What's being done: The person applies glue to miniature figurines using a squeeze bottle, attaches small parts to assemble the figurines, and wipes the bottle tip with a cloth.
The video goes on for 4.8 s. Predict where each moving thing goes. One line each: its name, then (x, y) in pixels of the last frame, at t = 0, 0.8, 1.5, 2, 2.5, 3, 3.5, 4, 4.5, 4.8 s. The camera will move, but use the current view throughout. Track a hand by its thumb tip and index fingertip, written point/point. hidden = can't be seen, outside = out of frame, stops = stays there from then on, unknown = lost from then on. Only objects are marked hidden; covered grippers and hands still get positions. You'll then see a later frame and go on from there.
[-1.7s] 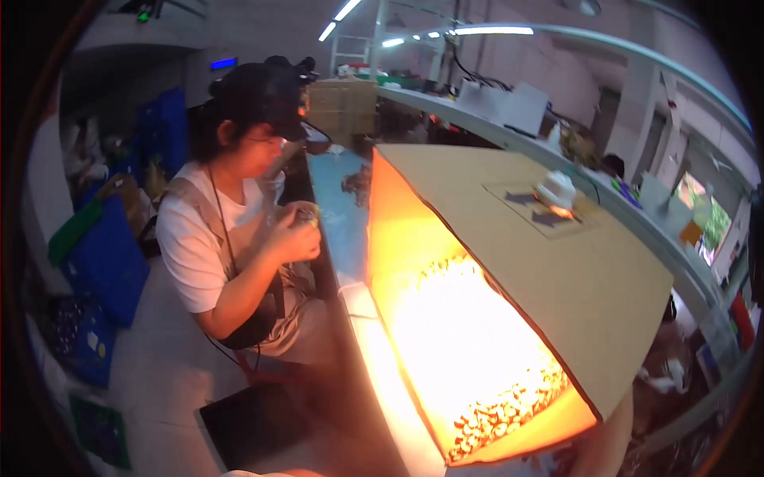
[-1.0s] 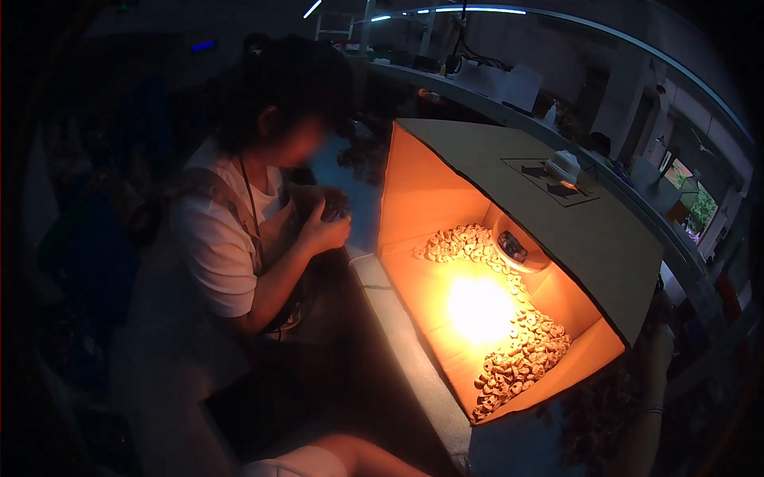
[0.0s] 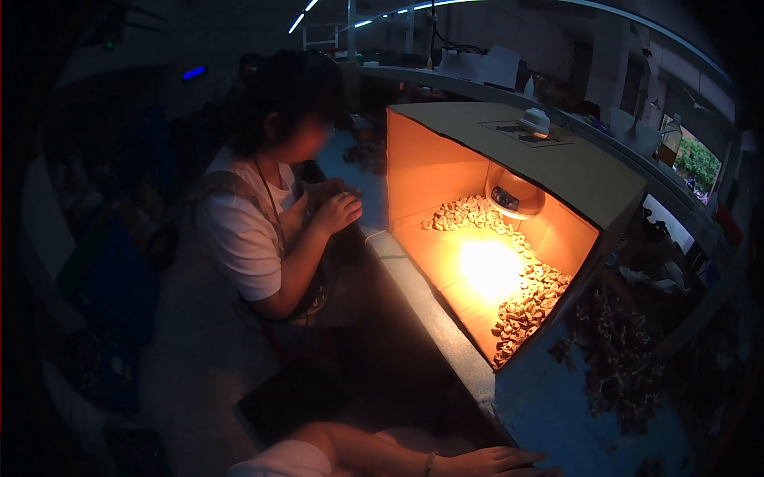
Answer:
translucent glue squeeze bottle: hidden hidden hidden hidden (585, 466) (571, 461) (554, 460) (590, 465) (599, 466) outside
brown miniature figurine: hidden hidden (518, 430) (514, 431) (504, 422) (543, 432) (560, 425) (543, 424) (538, 427) (537, 431)
left hand: outside/(545, 469) (519, 473)/(530, 456) (519, 435)/(526, 434) (517, 439)/(520, 438) (507, 434)/(515, 419) (535, 442)/(549, 421) (550, 436)/(562, 414) (534, 426)/(538, 415) (525, 435)/(531, 418) (520, 432)/(531, 420)
right hand: (536, 476)/(535, 476) (548, 476)/(546, 463) (608, 457)/(635, 452) (609, 445)/(616, 441) (579, 471)/(588, 463) (563, 468)/(574, 460) (554, 466)/(561, 454) (596, 476)/(590, 454) (603, 474)/(600, 463) outside

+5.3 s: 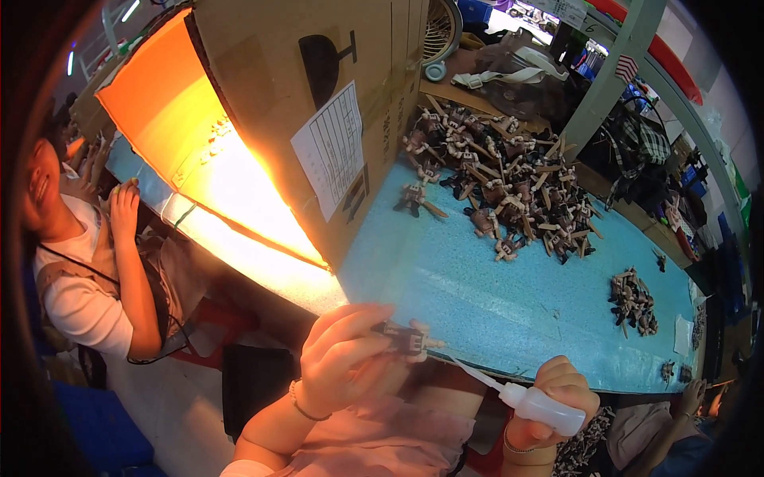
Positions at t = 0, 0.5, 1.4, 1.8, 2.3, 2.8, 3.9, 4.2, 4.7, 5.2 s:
translucent glue squeeze bottle: (544, 409) (539, 411) (541, 315) (505, 287) (510, 278) (513, 190) (495, 223) (540, 119) (507, 10) (502, 14)
brown miniature figurine: (408, 341) (407, 341) (416, 297) (421, 294) (427, 290) stops
left hand: (390, 349)/(379, 340) (389, 351)/(378, 339) (405, 317)/(403, 299) (484, 273)/(494, 245) (521, 183)/(521, 195) (533, 198)/(535, 182) (514, 239)/(507, 211) (554, 118)/(550, 113) (516, 7)/(509, 10) (510, 12)/(504, 14)
right hand: (529, 438)/(557, 386) (514, 454)/(547, 392) (536, 327)/(540, 310) (505, 300)/(508, 276) (499, 295)/(499, 276) (510, 222)/(511, 199) (576, 1)/(579, 2) outside outside outside

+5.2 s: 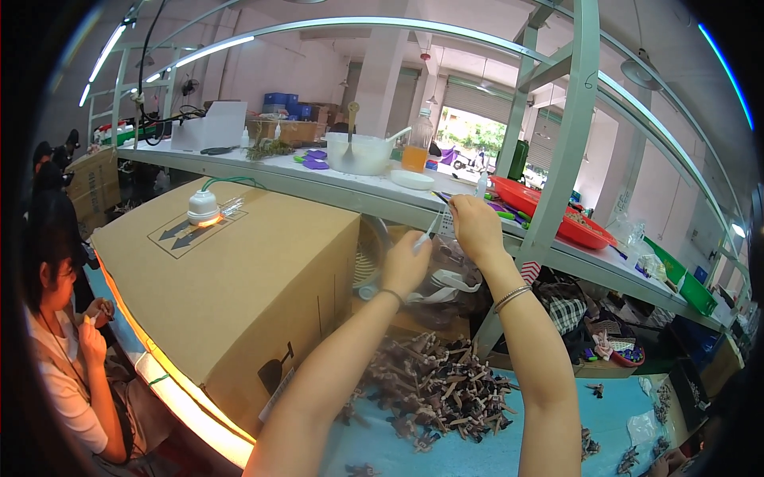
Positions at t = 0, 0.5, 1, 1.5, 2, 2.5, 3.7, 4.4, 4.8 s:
right hand: (454, 210)/(454, 205) (458, 213)/(457, 210) (455, 213)/(456, 210) (458, 229)/(457, 216) (455, 230)/(447, 205) (455, 229)/(446, 205) (454, 227)/(447, 202) (451, 205)/(445, 197) (470, 201)/(466, 196)

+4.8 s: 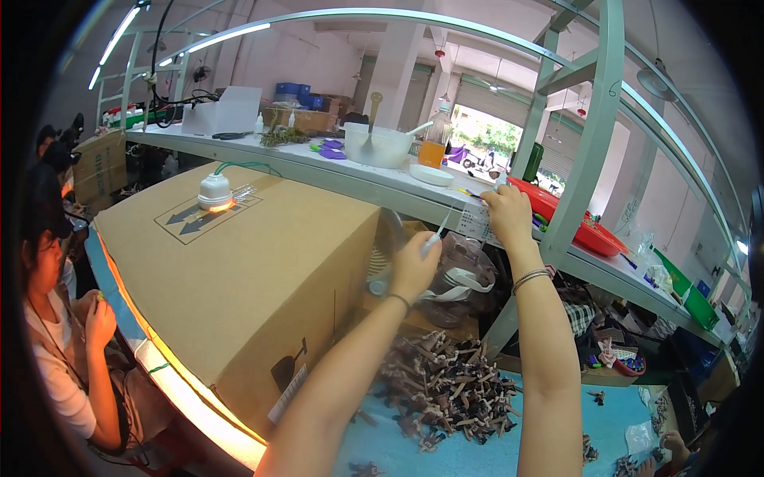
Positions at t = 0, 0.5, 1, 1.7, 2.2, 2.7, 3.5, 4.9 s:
translucent glue squeeze bottle: (429, 246) (462, 336) outside outside outside outside outside outside
left hand: (438, 243)/(437, 239) (465, 332)/(478, 328) outside outside outside outside outside outside/(388, 476)
right hand: (489, 200)/(485, 194) (502, 292)/(497, 299) outside outside outside outside outside outside

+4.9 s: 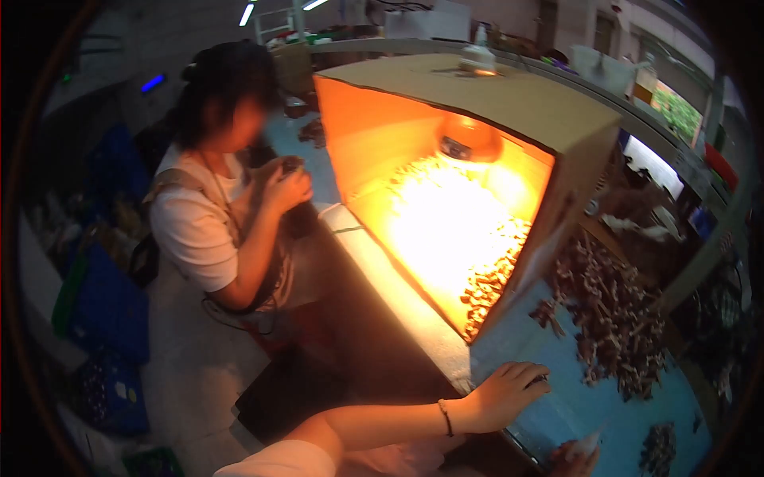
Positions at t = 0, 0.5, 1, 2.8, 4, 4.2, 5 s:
translucent glue squeeze bottle: (583, 451) hidden hidden outside outside outside outside
brown miniature figurine: (537, 380) (543, 372) (513, 381) hidden (521, 410) stops
left hand: (533, 406)/(549, 390) (538, 378)/(544, 369) (518, 388)/(530, 375) unknown
right hand: (580, 450)/(583, 435) (619, 437)/(602, 436) (612, 436)/(598, 427) outside/(590, 476) outside outside outside/(592, 476)

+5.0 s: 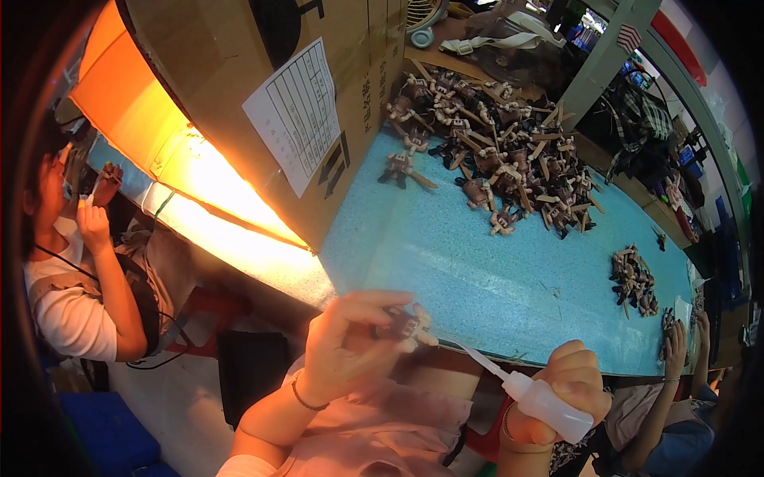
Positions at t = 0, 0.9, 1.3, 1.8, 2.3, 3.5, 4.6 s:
translucent glue squeeze bottle: (549, 408) (538, 404) (564, 332) (541, 240) hidden hidden (532, 248)
brown miniature figurine: (408, 327) (408, 326) (401, 317) (342, 333) (202, 338) (268, 331) (367, 346)
small beige figurine head: hidden hidden hidden hidden hidden (275, 292) (384, 335)
left hand: (399, 341)/(385, 318) (385, 331)/(379, 318) (394, 333)/(375, 315) (343, 343)/(322, 321) (211, 345)/(199, 324) (269, 350)/(264, 319) (379, 364)/(367, 339)
right hand: (521, 449)/(560, 386) (502, 444)/(553, 380) (564, 351)/(568, 320) (530, 248)/(548, 230) (254, 205)/(254, 199) (277, 298)/(271, 280) (406, 350)/(402, 342)

